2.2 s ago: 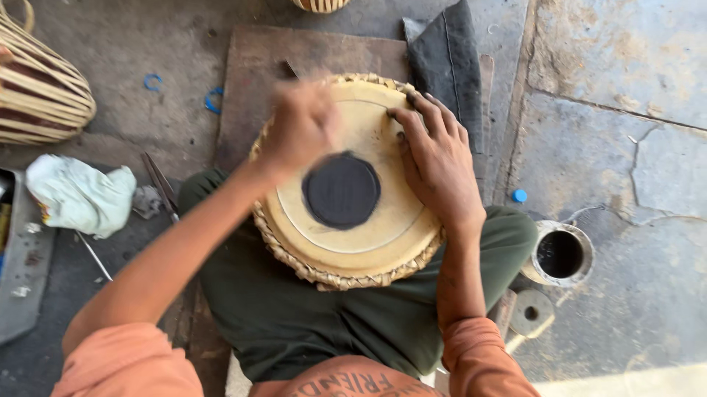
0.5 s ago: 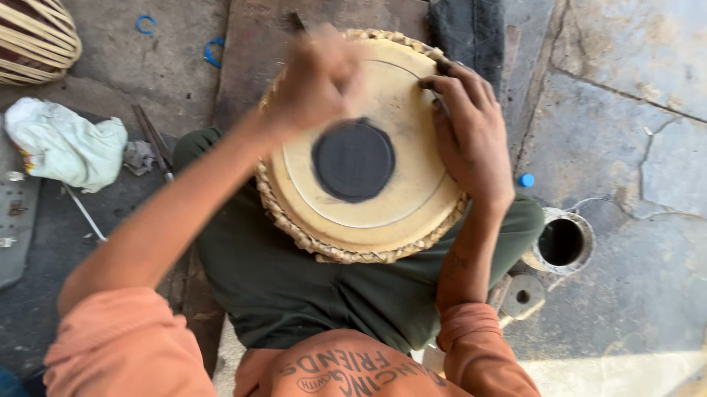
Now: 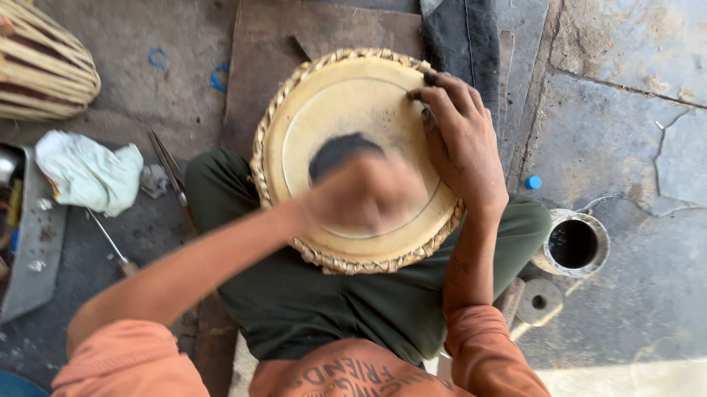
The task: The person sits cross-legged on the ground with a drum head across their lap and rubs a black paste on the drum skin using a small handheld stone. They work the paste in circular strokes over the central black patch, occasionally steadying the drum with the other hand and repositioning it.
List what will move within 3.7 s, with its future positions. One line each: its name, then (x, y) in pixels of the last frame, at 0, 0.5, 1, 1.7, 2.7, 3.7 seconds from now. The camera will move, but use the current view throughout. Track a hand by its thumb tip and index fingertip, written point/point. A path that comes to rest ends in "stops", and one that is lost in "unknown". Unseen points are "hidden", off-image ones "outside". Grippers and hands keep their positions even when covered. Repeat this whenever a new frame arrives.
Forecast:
left hand: (402, 177)/(397, 182) (400, 125)/(400, 127) (398, 121)/(385, 123) (382, 154)/(393, 152) (373, 152)/(377, 152) (387, 150)/(385, 154)

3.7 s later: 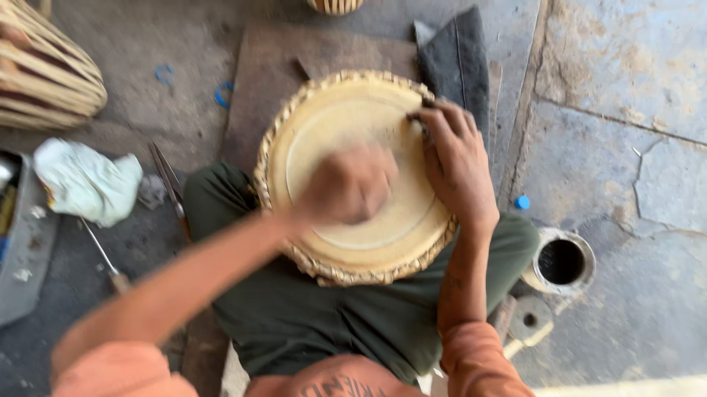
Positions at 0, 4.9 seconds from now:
right hand: (434, 143)/(418, 115) (400, 215)/(386, 191)

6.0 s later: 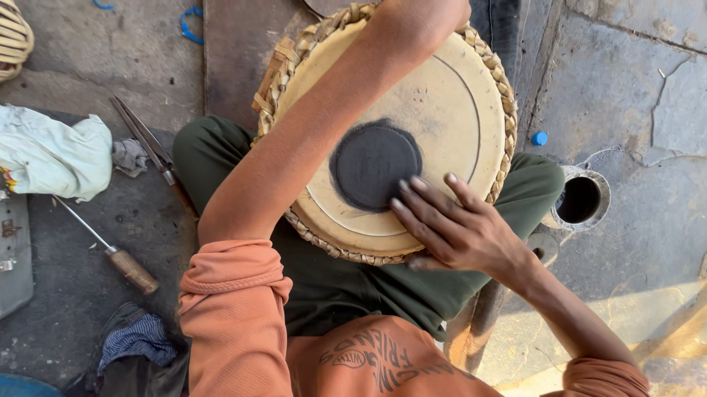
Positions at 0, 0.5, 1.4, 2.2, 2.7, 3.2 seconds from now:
left hand: (447, 27)/(442, 22) (446, 2)/outside outside outside outside (441, 20)/(438, 19)
right hand: (417, 277)/(411, 211) (448, 290)/(451, 210) (422, 254)/(435, 196) (394, 276)/(396, 221) (405, 263)/(407, 216) (511, 106)/(527, 40)

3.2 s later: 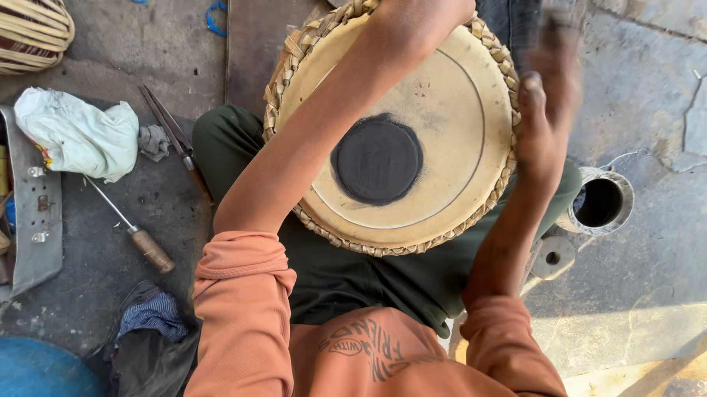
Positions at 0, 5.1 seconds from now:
left hand: (457, 14)/(454, 12) (427, 41)/(405, 51)
right hand: (522, 99)/(542, 32) (482, 216)/(502, 200)

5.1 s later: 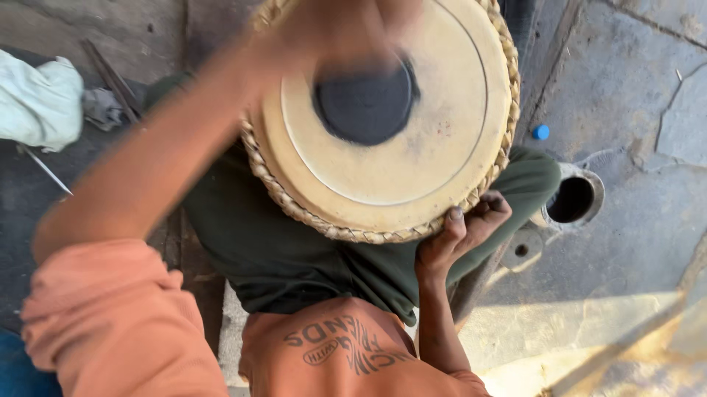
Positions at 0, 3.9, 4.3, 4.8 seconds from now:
tabla drum with black patch and braided rim: (381, 101) hidden (399, 101) (395, 95)
smooth black polishing stone: hidden (361, 150) (355, 134) (411, 128)
left hand: (417, 13)/(391, 23) (384, 115)/(372, 98) (298, 119)/(273, 95) (291, 175)/(255, 134)

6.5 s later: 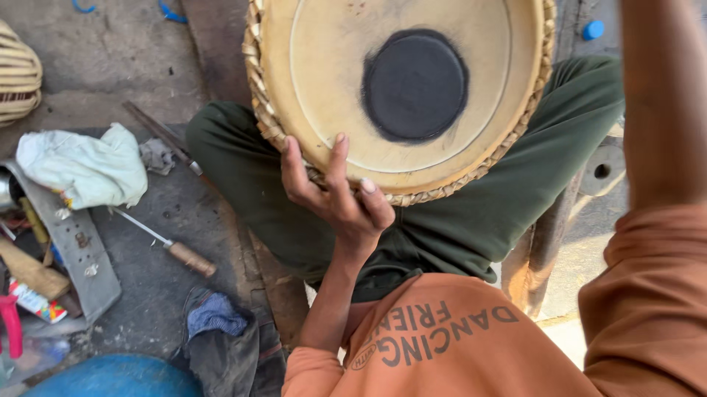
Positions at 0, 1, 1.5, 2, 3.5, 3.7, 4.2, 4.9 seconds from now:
left hand: (375, 171)/(349, 128) (308, 204)/(289, 194) (408, 246)/(371, 181) (432, 179)/(404, 113) (450, 135)/(431, 77) (450, 172)/(449, 91) (448, 158)/(424, 80) (448, 158)/(429, 88)
right hand: outside/(526, 8) (653, 105)/(627, 101) (659, 106)/(629, 106) stops

